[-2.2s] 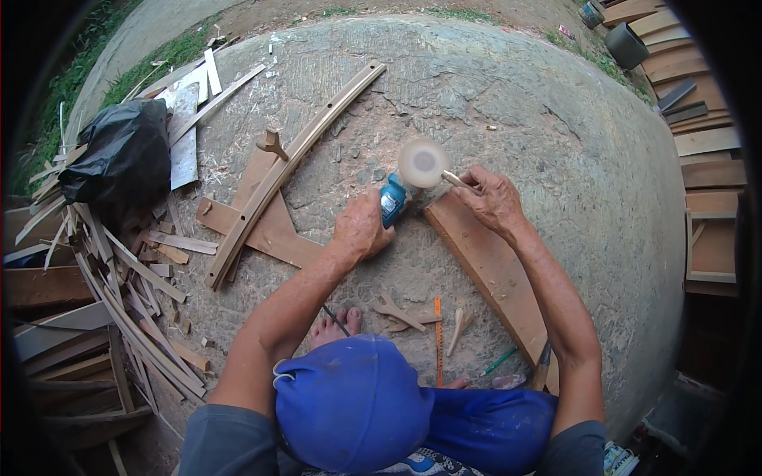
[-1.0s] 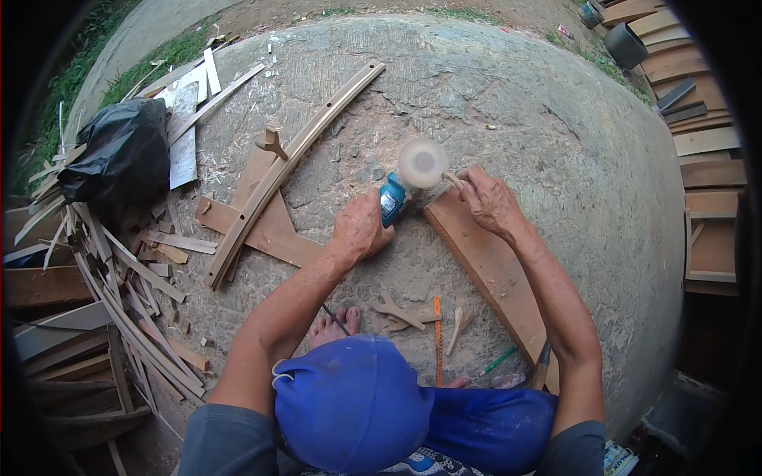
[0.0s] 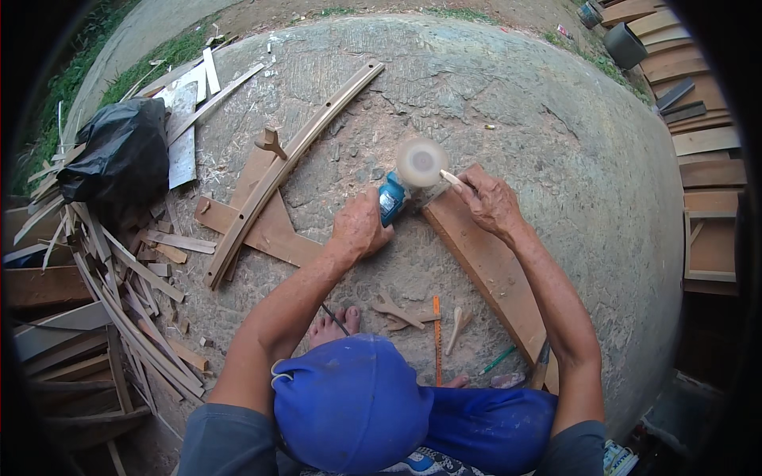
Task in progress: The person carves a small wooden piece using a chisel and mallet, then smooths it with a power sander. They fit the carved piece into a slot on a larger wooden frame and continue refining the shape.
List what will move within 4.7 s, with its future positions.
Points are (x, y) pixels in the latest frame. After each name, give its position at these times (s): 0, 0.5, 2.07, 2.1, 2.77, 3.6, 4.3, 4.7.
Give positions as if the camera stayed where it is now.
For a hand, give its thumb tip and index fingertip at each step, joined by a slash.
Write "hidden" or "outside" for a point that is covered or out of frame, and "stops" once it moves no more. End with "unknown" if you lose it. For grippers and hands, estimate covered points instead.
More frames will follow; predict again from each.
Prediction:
small forked wooden peg: (457, 183) (457, 189) (460, 187) (460, 187) (461, 183) (464, 183) (359, 272) (363, 269)
right hand: (457, 189)/(461, 186) (456, 192)/(457, 193) (463, 189)/(462, 186) (464, 189)/(462, 187) (462, 190)/(466, 182) (461, 192)/(463, 182) (377, 287)/(357, 265) (378, 281)/(360, 258)

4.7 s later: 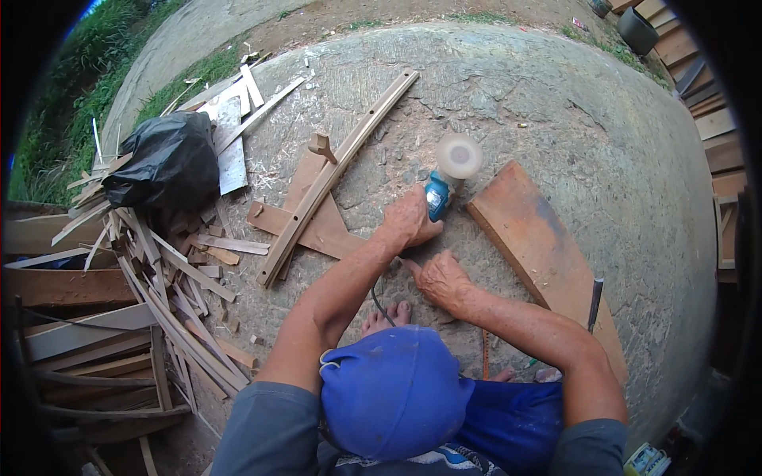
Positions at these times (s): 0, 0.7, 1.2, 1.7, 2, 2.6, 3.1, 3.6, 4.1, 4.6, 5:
small forked wooden peg: (412, 267) (408, 261) (427, 258) (416, 267) (467, 257) (562, 245) (526, 248) (499, 254) (504, 257) stops
wooden-handled chisel: (592, 324) (592, 324) (592, 324) (592, 324) (592, 324) (592, 324) (592, 324) (589, 338) (640, 309) (613, 289) (641, 255)
left hand: (437, 224)/(416, 199) (431, 222)/(413, 197) (438, 225)/(414, 200) (435, 223)/(414, 199) (440, 225)/(412, 195) (491, 246)/(490, 212) (517, 264)/(517, 247) (492, 267)/(491, 254) (501, 264)/(493, 257) stops
right hand: (427, 278)/(409, 256) (422, 265)/(400, 253) (410, 267)/(415, 264) (405, 258)/(408, 258) (468, 243)/(456, 252) (560, 233)/(544, 236) (578, 296)/(586, 274) (586, 354)/(581, 343) (619, 298)/(625, 297) (589, 260)/(585, 250) (620, 252)/(615, 240)

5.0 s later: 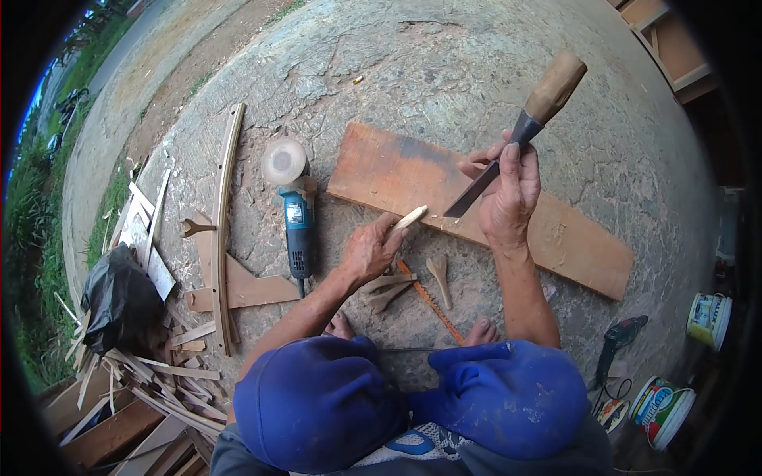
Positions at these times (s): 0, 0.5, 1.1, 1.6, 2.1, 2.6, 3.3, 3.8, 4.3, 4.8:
wooden-handled chisel: (524, 131) (503, 168) (475, 172) (463, 179) (452, 171) (454, 171) (449, 173) (447, 182) (448, 186) (438, 175)
left hand: (404, 233)/(398, 225) (403, 234)/(401, 223) (406, 232)/(403, 225) (409, 230)/(408, 230) (407, 221)/(406, 239) (413, 235)/(400, 231) (410, 223)/(405, 231) (407, 228)/(406, 245) (408, 222)/(399, 232) (409, 218)/(405, 238)
right hand: (510, 141)/(502, 130) (481, 167)/(465, 184) (456, 171)/(452, 193) (445, 168)/(447, 197) (432, 161)/(438, 191) (431, 156)/(443, 185) (423, 160)/(439, 185) (423, 173)/(438, 194) (421, 178)/(430, 191) (413, 167)/(424, 182)

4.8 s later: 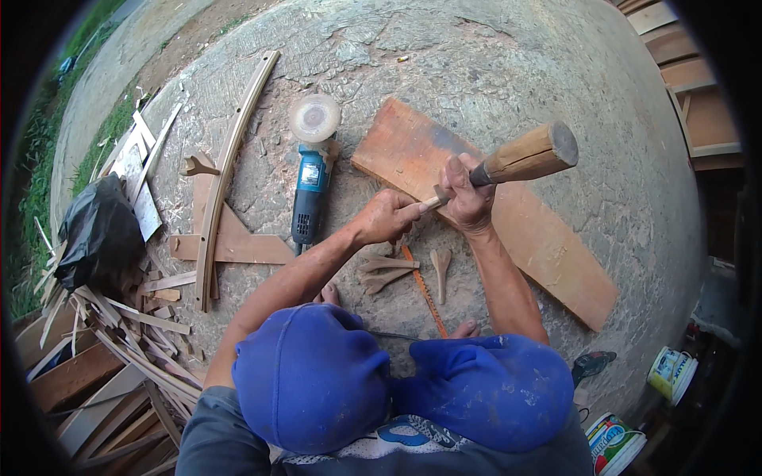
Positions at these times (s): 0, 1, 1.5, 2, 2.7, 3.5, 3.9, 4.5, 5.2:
wooden-handled chisel: (486, 174) (498, 182) (526, 180) (503, 187) (500, 186) (496, 187) (489, 171) (485, 182) (482, 175)
left hand: (426, 207)/(415, 226) (426, 206)/(411, 227) (426, 214)/(410, 229) (426, 220)/(407, 228) (426, 223)/(406, 227) (427, 224)/(407, 228) (429, 221)/(409, 228) (432, 215)/(413, 231) (427, 201)/(419, 226)
right hand: (448, 159)/(454, 176) (459, 168)/(460, 179) (492, 162)/(488, 174) (466, 176)/(469, 162) (465, 171)/(463, 176) (460, 172)/(459, 182) (451, 163)/(455, 186) (448, 177)/(450, 185) (439, 167)/(441, 184)

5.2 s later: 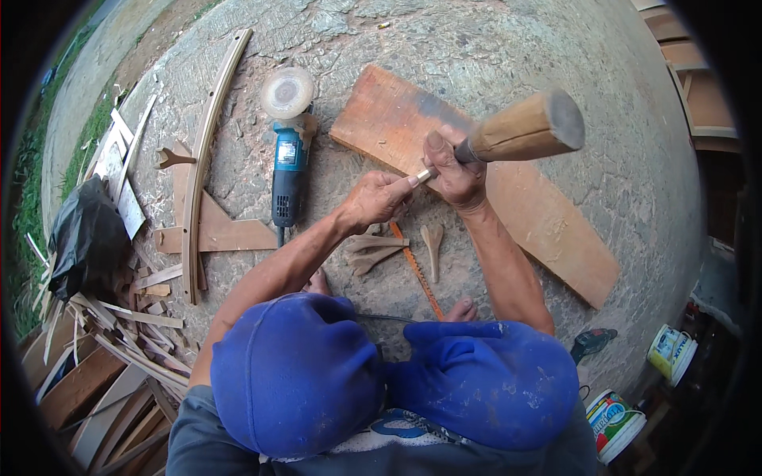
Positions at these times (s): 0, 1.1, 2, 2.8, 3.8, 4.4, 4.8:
small forked wooden peg: (414, 182) (414, 180) (414, 180) (412, 182) (409, 185) (402, 193) (412, 184)
wooden-handled chisel: (473, 148) (454, 119) (499, 143) (477, 145) (493, 151) (484, 158) (478, 150)
right hand: (424, 140)/(427, 158) (410, 118)/(427, 148) (459, 127)/(462, 154) (433, 141)/(436, 132) (461, 130)/(457, 161) (442, 144)/(438, 149) (440, 138)/(441, 157)

